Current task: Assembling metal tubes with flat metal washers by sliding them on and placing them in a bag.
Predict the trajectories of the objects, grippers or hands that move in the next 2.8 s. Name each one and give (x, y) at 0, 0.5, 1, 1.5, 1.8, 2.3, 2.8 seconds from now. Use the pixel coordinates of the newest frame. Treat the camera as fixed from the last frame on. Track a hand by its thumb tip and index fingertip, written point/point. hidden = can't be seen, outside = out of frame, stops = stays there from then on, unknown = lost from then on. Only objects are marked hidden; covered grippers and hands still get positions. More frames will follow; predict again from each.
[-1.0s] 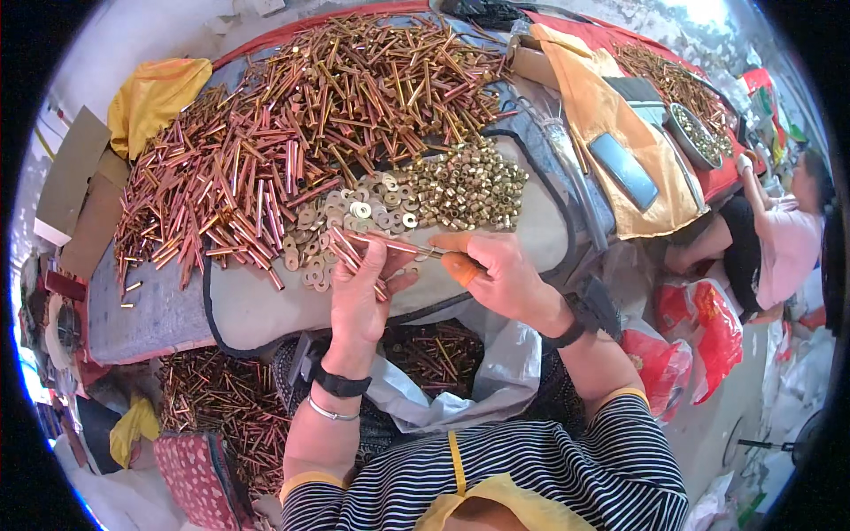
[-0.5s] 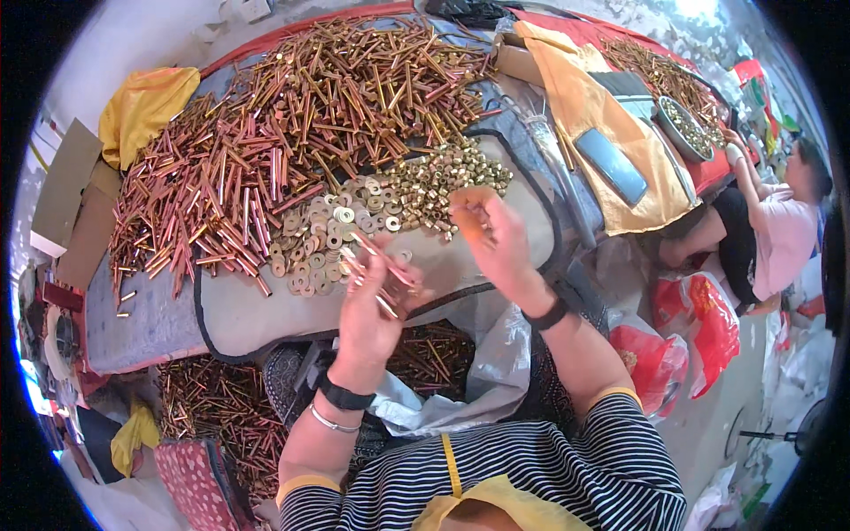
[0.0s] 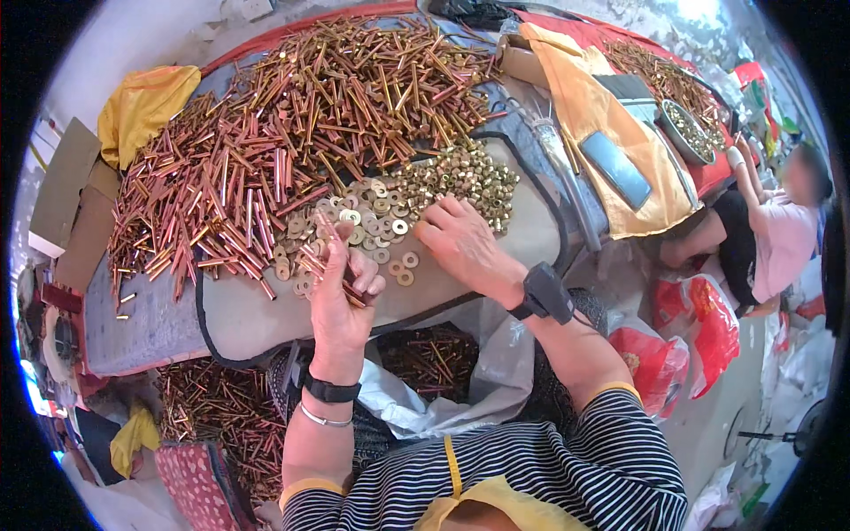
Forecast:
bunch of copper-colored tubes: (335, 277) (341, 274) (399, 283) (407, 292) (415, 295) (422, 308) (415, 297)
copper-colored metal tube: (331, 235) (352, 231) (438, 266) (445, 273) (447, 274) (453, 284) (461, 291)
flat metal washer: hidden hidden (449, 248) (457, 257) (462, 258) (468, 265) (475, 273)
left hand: (331, 242)/(349, 226) (350, 243)/(364, 229) (428, 280)/(434, 276) (437, 294)/(442, 285) (436, 293)/(440, 278) (447, 303)/(449, 285) (453, 308)/(463, 306)
right hand: (436, 245)/(420, 233) (437, 245)/(426, 235) (457, 255)/(451, 245) (462, 259)/(458, 243) (467, 261)/(462, 246) (471, 270)/(472, 263) (476, 275)/(471, 265)

